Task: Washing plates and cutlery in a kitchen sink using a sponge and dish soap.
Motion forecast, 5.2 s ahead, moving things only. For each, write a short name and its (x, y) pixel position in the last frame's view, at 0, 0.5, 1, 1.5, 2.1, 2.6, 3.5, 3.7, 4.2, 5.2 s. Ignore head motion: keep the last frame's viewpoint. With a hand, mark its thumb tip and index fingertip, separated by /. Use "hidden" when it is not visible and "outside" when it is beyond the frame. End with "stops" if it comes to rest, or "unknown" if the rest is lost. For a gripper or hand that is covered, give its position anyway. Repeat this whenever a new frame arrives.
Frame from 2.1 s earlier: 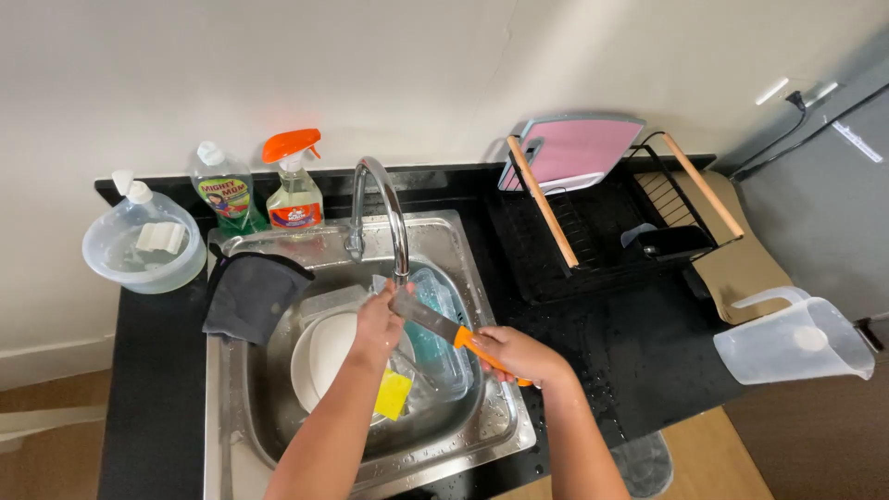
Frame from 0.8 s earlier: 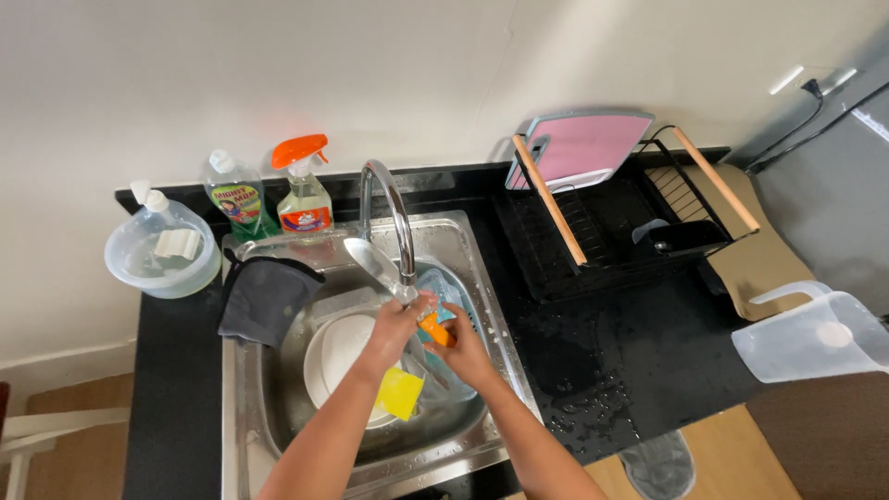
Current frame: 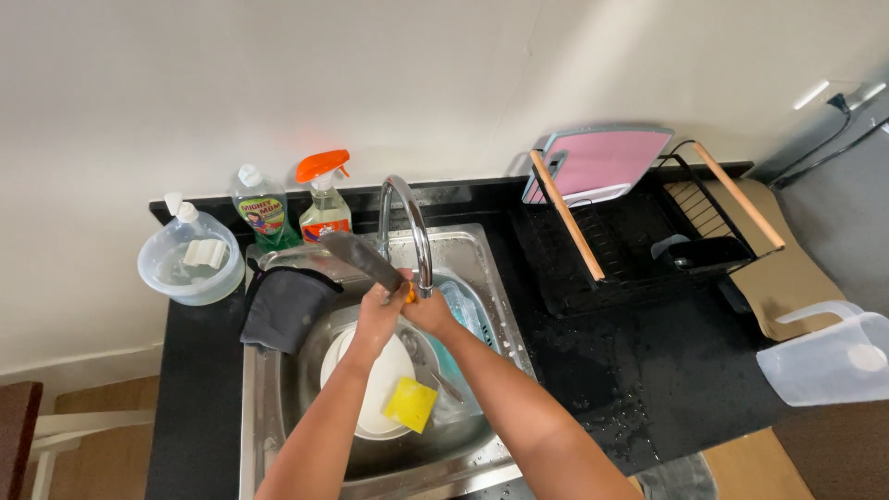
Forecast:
orange-handled knife: (381, 272) (409, 316) (478, 333) (493, 332) (512, 337) (746, 256) (670, 255) stops
yellow and green sponge: (410, 403) (410, 403) (410, 403) (410, 403) (410, 403) (410, 403) (410, 403) (410, 403) (400, 394) (468, 382)
left hand: (412, 283)/(413, 275) (402, 295)/(406, 305) (408, 293)/(415, 295) (428, 295)/(427, 300) (427, 302)/(435, 299) (406, 315)/(410, 317) (392, 366)/(392, 367) (386, 393)/(378, 383) (395, 405)/(391, 401) (415, 383)/(407, 367)
right hand: (398, 308)/(400, 299) (441, 357)/(442, 338) (514, 360)/(510, 339) (526, 375)/(531, 363) (563, 369)/(551, 344) (787, 291)/(786, 284) (624, 258)/(668, 242) (520, 314)/(529, 296) (391, 417)/(393, 375) (470, 379)/(468, 369)

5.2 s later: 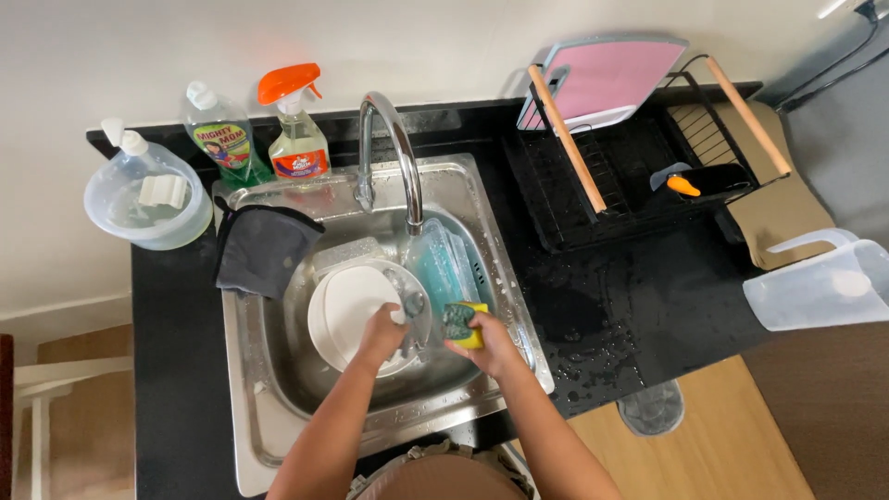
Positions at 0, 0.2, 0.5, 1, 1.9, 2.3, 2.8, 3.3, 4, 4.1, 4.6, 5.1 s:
yellow and green sponge: (465, 324) (449, 322) (439, 306) (420, 288) (429, 246) (441, 263) (436, 306) (440, 331) (458, 321) (464, 324) (470, 337) (489, 333)
metal spoon: (400, 322) (389, 301) (410, 311) (419, 319) (425, 296) (428, 308) (434, 345) (434, 312) (419, 301) (404, 273) (416, 280) (423, 263)
left hand: (410, 326)/(400, 309) (384, 326)/(383, 306) (403, 327)/(406, 315) (411, 326)/(416, 320) (421, 304)/(418, 302) (424, 308)/(435, 313) (440, 310)/(450, 324) (431, 301)/(444, 303) (427, 279)/(432, 270) (412, 263)/(416, 259) (430, 233)/(425, 231) (434, 205)/(441, 216)
right hand: (467, 321)/(464, 310) (452, 318)/(446, 313) (429, 296)/(431, 292) (419, 297)/(412, 294) (424, 263)/(420, 239) (438, 259)/(430, 263) (412, 303)/(424, 306) (409, 345)/(411, 351) (445, 320)/(445, 326) (452, 317)/(451, 330) (466, 331)/(463, 345) (487, 329)/(479, 337)

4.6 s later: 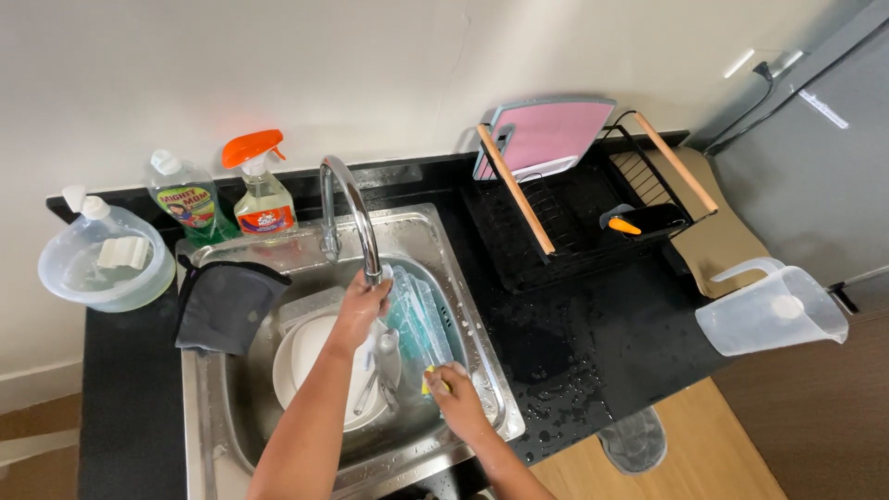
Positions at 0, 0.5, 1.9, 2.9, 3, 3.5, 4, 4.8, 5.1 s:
yellow and green sponge: (432, 381) (451, 372) (329, 407) (338, 409) stops
metal spoon: (378, 326) (382, 309) (372, 331) (366, 332) (365, 327) (372, 344) (359, 350) (375, 345) (375, 317)
left hand: (390, 280)/(385, 278) (391, 253)/(398, 263) (382, 291)/(382, 269) (366, 290)/(378, 299) (371, 294)/(383, 303) (365, 302)/(376, 308) (356, 298)/(370, 317) (376, 312)/(385, 328) (382, 283)/(387, 291)
right hand: (429, 375)/(426, 389) (450, 372)/(443, 381) (329, 435)/(326, 401) (343, 275)/(337, 296) (364, 296)/(359, 270) (346, 290)/(347, 296) (339, 276)/(338, 303) (368, 285)/(364, 295) (374, 268)/(369, 265)

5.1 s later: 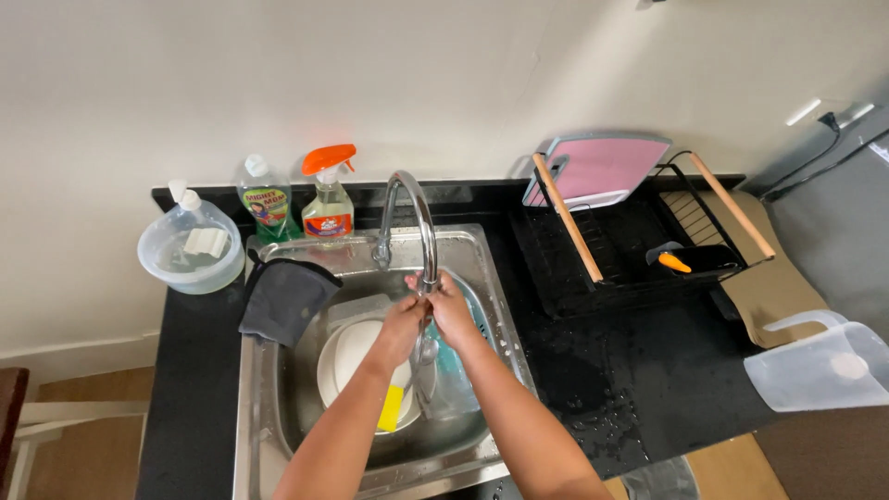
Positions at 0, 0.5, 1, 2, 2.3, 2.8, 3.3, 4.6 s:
metal spoon: (422, 326) (478, 294) (420, 327) (413, 318) (423, 335) (446, 269) (423, 311) (413, 297)
left hand: (431, 295)/(435, 303) (441, 273)/(437, 275) (410, 311)/(425, 328) (406, 338)/(420, 345) (417, 336)/(429, 346) (427, 292)/(439, 293) (426, 303)/(430, 325) (412, 290)/(422, 316)
right hand: (427, 279)/(423, 276) (497, 252)/(495, 246) (420, 296)/(420, 285) (405, 275)/(410, 267) (423, 284)/(421, 287) (455, 231)/(452, 241) (423, 278)/(415, 278) (411, 271)/(395, 275)

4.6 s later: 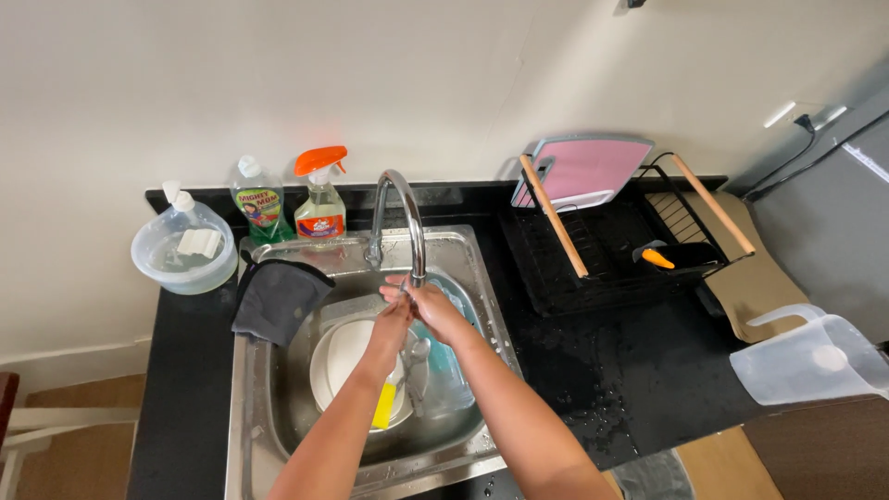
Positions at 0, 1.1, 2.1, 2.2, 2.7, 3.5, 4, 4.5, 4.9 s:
yellow and green sponge: (383, 404) (383, 404) (383, 404) (383, 404) (383, 404) (383, 404) (360, 398) (443, 321) (425, 308)
metal spoon: (404, 299) (462, 239) (716, 236) (708, 253) (700, 257) hidden hidden hidden hidden
metal spoon: (413, 361) (413, 361) (413, 361) (413, 361) (413, 361) (410, 353) (384, 333) (391, 317) (402, 360)
left hand: (404, 292)/(414, 318) (431, 275)/(429, 290) (396, 328)/(400, 339) (393, 333)/(398, 343) (379, 344)/(383, 355) (414, 360)/(407, 358) (390, 324)/(389, 313) (405, 304)/(399, 298) (411, 321)/(423, 327)
right hand: (402, 272)/(387, 277) (460, 231)/(454, 228) (689, 252)/(729, 233) (672, 267)/(683, 278) (710, 257)/(707, 255) (616, 269)/(606, 273) (352, 430)/(354, 391) (455, 309)/(439, 305) (427, 306)/(424, 300)

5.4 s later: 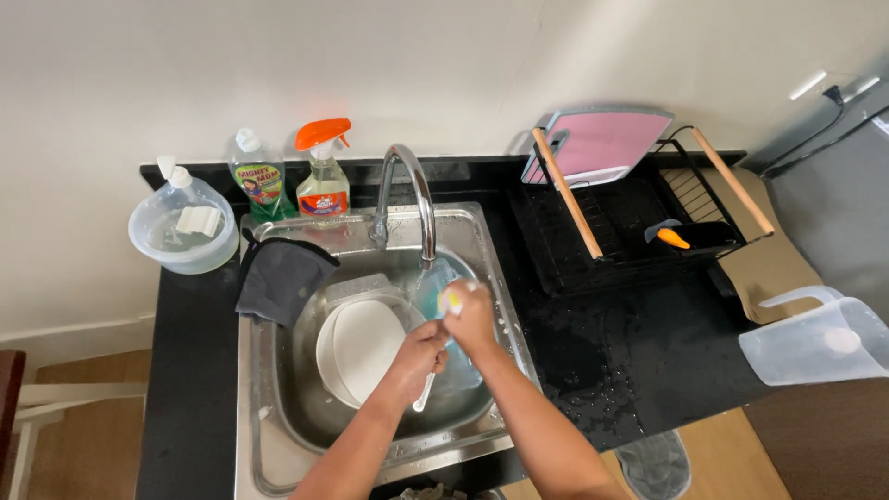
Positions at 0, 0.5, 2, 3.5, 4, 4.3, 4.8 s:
yellow and green sponge: (454, 299) (448, 307) (407, 365) (475, 393) (489, 393) (505, 394) (495, 389)
metal spoon: (432, 365) (432, 344) (412, 377) (415, 333) (413, 324) (416, 294) (424, 314)
left hand: (444, 337)/(455, 333) (435, 344)/(440, 341) (429, 364)/(433, 347) (426, 292)/(423, 288) (432, 269)/(436, 279) (427, 244)/(432, 267) (444, 259)/(451, 276)
right hand: (448, 305)/(445, 293) (441, 311)/(436, 304) (392, 366)/(395, 367) (464, 375)/(469, 395) (479, 373)/(482, 394) (497, 375)/(501, 394) (486, 369)/(488, 388)

